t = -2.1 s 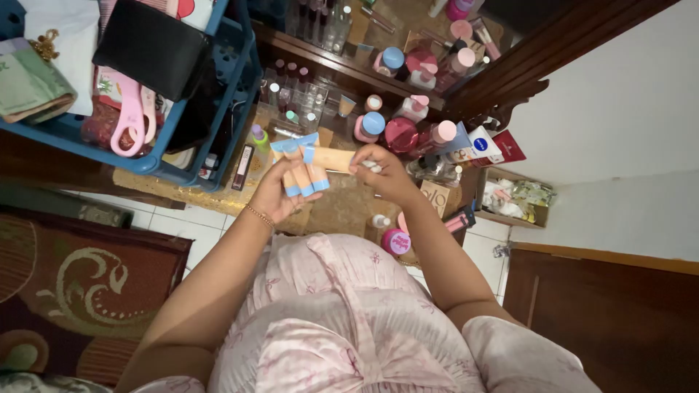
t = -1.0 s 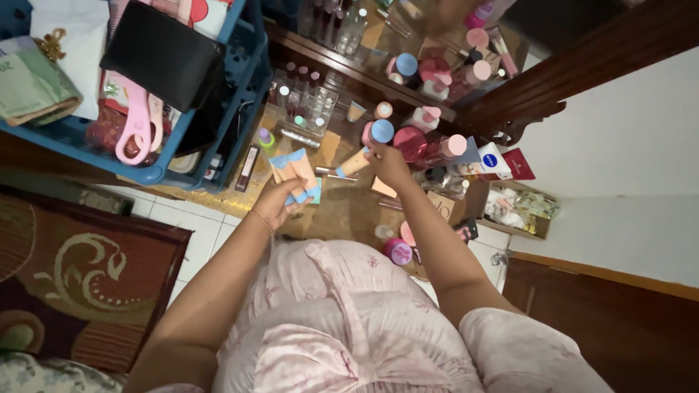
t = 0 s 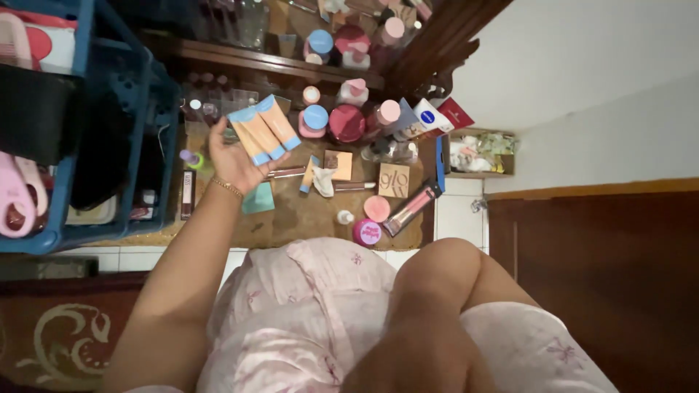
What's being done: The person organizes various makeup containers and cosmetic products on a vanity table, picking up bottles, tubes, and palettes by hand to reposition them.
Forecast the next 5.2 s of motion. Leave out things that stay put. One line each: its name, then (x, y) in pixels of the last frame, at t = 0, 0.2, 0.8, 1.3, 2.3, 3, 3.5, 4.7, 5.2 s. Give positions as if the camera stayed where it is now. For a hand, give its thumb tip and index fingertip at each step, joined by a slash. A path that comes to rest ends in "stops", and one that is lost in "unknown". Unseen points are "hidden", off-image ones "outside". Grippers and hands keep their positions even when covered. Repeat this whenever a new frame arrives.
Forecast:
beige tube with blue cap: (309, 175) (309, 175) (309, 175) (309, 175) (298, 173) (309, 160) (296, 132) (303, 151) (284, 128)
beige tube with blue cap: (248, 139) (251, 138) (246, 149) (243, 154) (221, 171) (273, 200) stops
peach tube with blue cap: (262, 133) (267, 134) (262, 144) (258, 153) (237, 166) (253, 156) (267, 128) (255, 184) (255, 184)
peach tube with blue cap: (278, 122) (281, 123) (276, 132) (280, 151) (283, 186) (283, 186) (283, 186) (291, 181) (271, 128)
left hand: (221, 117)/(270, 114) (225, 118)/(273, 116) (221, 125)/(270, 124) (264, 158)/(269, 150) (242, 177)/(240, 169) (256, 157)/(252, 150) (263, 118)/(260, 115) (292, 182)/(282, 176) (266, 124)/(267, 122)
right hand: outside outside outside (293, 126)/(296, 119) (303, 172)/(304, 155) (319, 147)/(320, 147) (304, 125)/(304, 122) (314, 136)/(315, 132) (293, 115)/(291, 111)

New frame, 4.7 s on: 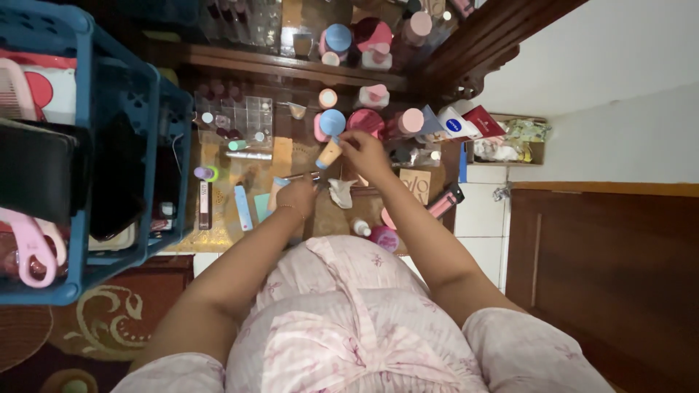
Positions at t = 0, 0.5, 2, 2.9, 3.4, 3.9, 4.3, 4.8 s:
beige tube with blue cap: (329, 154) (309, 129) (308, 127) (310, 128) (306, 115) stops
peach tube with blue cap: (277, 193) (277, 193) (277, 193) (277, 193) (274, 182) (273, 165) (262, 156) (285, 117)
peach tube with blue cap: (317, 182) (296, 129) (296, 123) (292, 117) stops
beige tube with blue cap: (297, 110) (297, 110) (297, 110) (297, 110) (297, 110) (290, 88) (273, 86) (279, 92)
left hand: (318, 188)/(308, 181) (291, 129)/(292, 127) (286, 120)/(286, 121) (296, 135)/(294, 122) (277, 192)/(269, 188) (269, 177)/(262, 163) (258, 166)/(249, 155) (277, 134)/(269, 118)
right hand: (341, 144)/(342, 139) (319, 121)/(317, 116) (317, 123)/(314, 117) (320, 128)/(312, 114) (282, 163)/(281, 159) (295, 85)/(287, 81) (277, 81)/(265, 79) (292, 105)/(282, 98)

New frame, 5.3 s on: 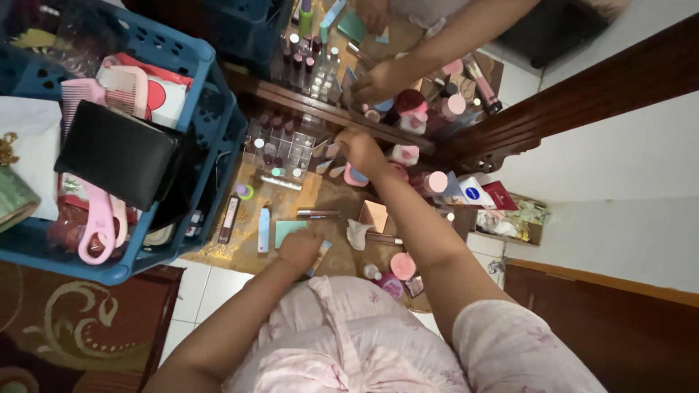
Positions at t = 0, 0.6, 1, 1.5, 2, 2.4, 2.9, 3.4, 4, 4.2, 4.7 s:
beige tube with blue cap: (319, 258) (324, 252) (327, 247) (335, 206) (351, 150) (341, 152) (343, 166) stops
crumpled white tissue: (357, 234) (357, 234) (357, 234) (357, 234) (357, 234) (357, 234) (357, 234) (357, 234) (357, 234) (357, 234) (339, 250)
pair of slim rose-gold lip gloss tubes: (318, 214) (318, 214) (318, 214) (318, 214) (318, 214) (318, 214) (318, 214) (331, 226) (326, 224) (319, 225) (308, 247)
square rose-gold palette: (374, 216) (374, 216) (374, 216) (374, 216) (374, 216) (374, 216) (374, 216) (376, 226) (360, 227) (352, 218) (349, 219)
left hand: (317, 253)/(317, 242) (317, 261)/(321, 239) (327, 253)/(322, 250) (332, 208)/(329, 197) (321, 215)/(316, 206) (305, 223)/(301, 214) (300, 229)/(297, 219) (317, 235)/(320, 223) (310, 237)/(312, 230) (306, 240)/(309, 234) (309, 257)/(313, 255)
right hand: (340, 145)/(338, 142) (338, 150)/(335, 146) (339, 153)/(334, 144) (354, 210)/(349, 196) (361, 147)/(360, 142) (349, 148)/(348, 147) (365, 159)/(363, 150) (375, 251)/(375, 236) (358, 235)/(361, 225) (351, 230)/(351, 219) (350, 246)/(346, 241)

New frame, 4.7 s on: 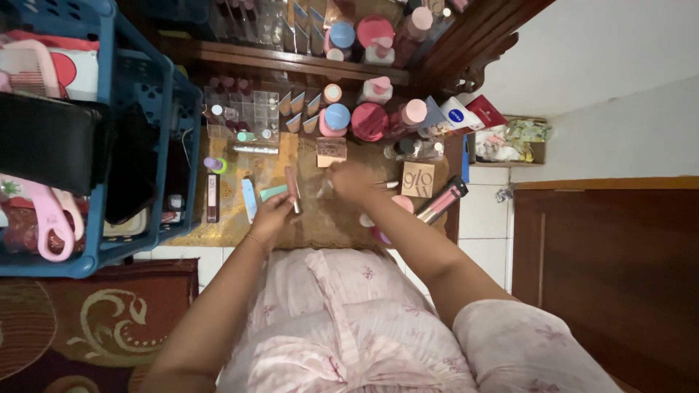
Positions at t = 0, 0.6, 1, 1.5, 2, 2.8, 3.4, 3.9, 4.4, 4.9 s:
crumpled white tissue: (325, 188) (335, 178) (343, 171) (354, 179) (355, 184) (394, 172) (373, 165) hidden hidden hidden
pair of slim rose-gold lip gloss tubes: (293, 189) (285, 177) (280, 169) (262, 161) stops
square mint green compact: (274, 195) (274, 195) (274, 195) (274, 195) (288, 197) (373, 164) (355, 154) (361, 154) stops
left hand: (294, 198)/(299, 196) (316, 195)/(323, 205) (282, 191)/(278, 191) (255, 173)/(254, 151) (295, 216)/(286, 185) (339, 158)/(311, 134) (342, 155)/(312, 132) (339, 159)/(313, 135) (339, 161)/(318, 134) (370, 228)/(377, 209)
right hand: (334, 181)/(330, 178) (311, 200)/(315, 195) (332, 170)/(339, 165) (343, 181)/(351, 185) (340, 184)/(349, 181) (384, 168)/(387, 163) (364, 164)/(362, 165) (365, 166)/(369, 152) (383, 173)/(381, 162) (401, 213)/(394, 205)

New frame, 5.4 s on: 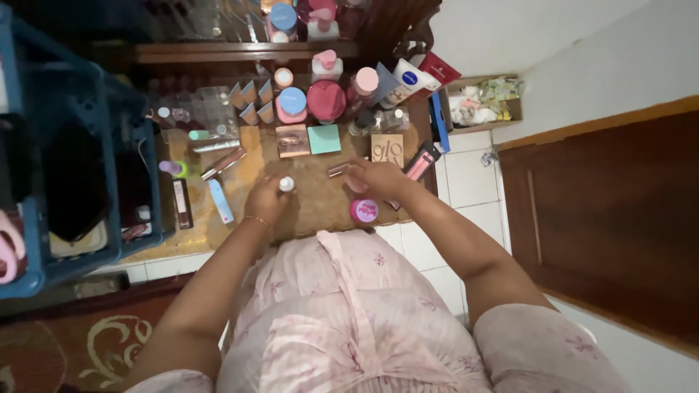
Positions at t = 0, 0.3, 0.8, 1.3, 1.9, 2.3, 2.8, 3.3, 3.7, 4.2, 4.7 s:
crumpled white tissue: hidden hidden hidden hidden (309, 128) (338, 154) (373, 154) (358, 165) (346, 175) (317, 153) (306, 152)
square rose-gold palette: (293, 140) (293, 140) (293, 140) (293, 140) (293, 140) (293, 140) (293, 140) (293, 140) (293, 140) (280, 142) (270, 146)
square mint green compact: (324, 139) (324, 139) (324, 139) (324, 139) (324, 139) (324, 139) (324, 139) (324, 139) (324, 139) (310, 143) (298, 144)
round pink compact: (357, 180) (316, 171) (287, 198) (301, 191) (309, 156) (279, 140) (286, 136) (290, 140) (285, 139) (275, 141) (265, 144)
left hand: (292, 193)/(287, 179) (287, 169)/(273, 146) (258, 165)/(282, 148) (278, 164)/(304, 159) (300, 165)/(299, 154) (277, 146)/(272, 140) (284, 143)/(281, 148) (288, 150)/(275, 139) (292, 153)/(273, 134) (278, 148)/(265, 144) (267, 154)/(251, 146)
right hand: (355, 192)/(346, 172) (322, 193)/(304, 154) (255, 176)/(241, 160) (265, 144)/(252, 133) (321, 123)/(310, 128) (334, 142)/(330, 142) (369, 154)/(368, 151) (363, 229)/(360, 200) (340, 178)/(344, 169) (310, 153)/(327, 147) (300, 153)/(316, 136)

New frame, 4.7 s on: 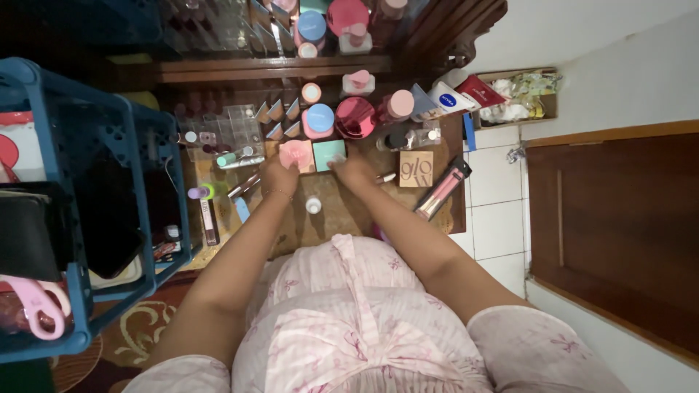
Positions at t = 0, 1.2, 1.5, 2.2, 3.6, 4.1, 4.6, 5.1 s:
crumpled white tissue: (336, 162) (374, 206) hidden hidden (399, 207) (374, 195) (351, 183) (329, 173)
magenta jar with purple lid: (381, 233) (381, 233) (384, 232) hidden (381, 214) (378, 143) (363, 141) (344, 148)
left hand: (297, 164)/(280, 155) (296, 174)/(283, 169) (310, 166)/(303, 152) (398, 240)/(389, 210) (384, 238)/(372, 198) (336, 221)/(330, 208) (300, 228)/(295, 219) (248, 218)/(227, 214)
right hand: (331, 163)/(347, 144) (377, 224)/(365, 198) (385, 245)/(387, 221) (383, 219)/(373, 206) (387, 226)/(386, 192) (377, 154)/(384, 131) (367, 150)/(368, 124) (328, 177)/(324, 168)

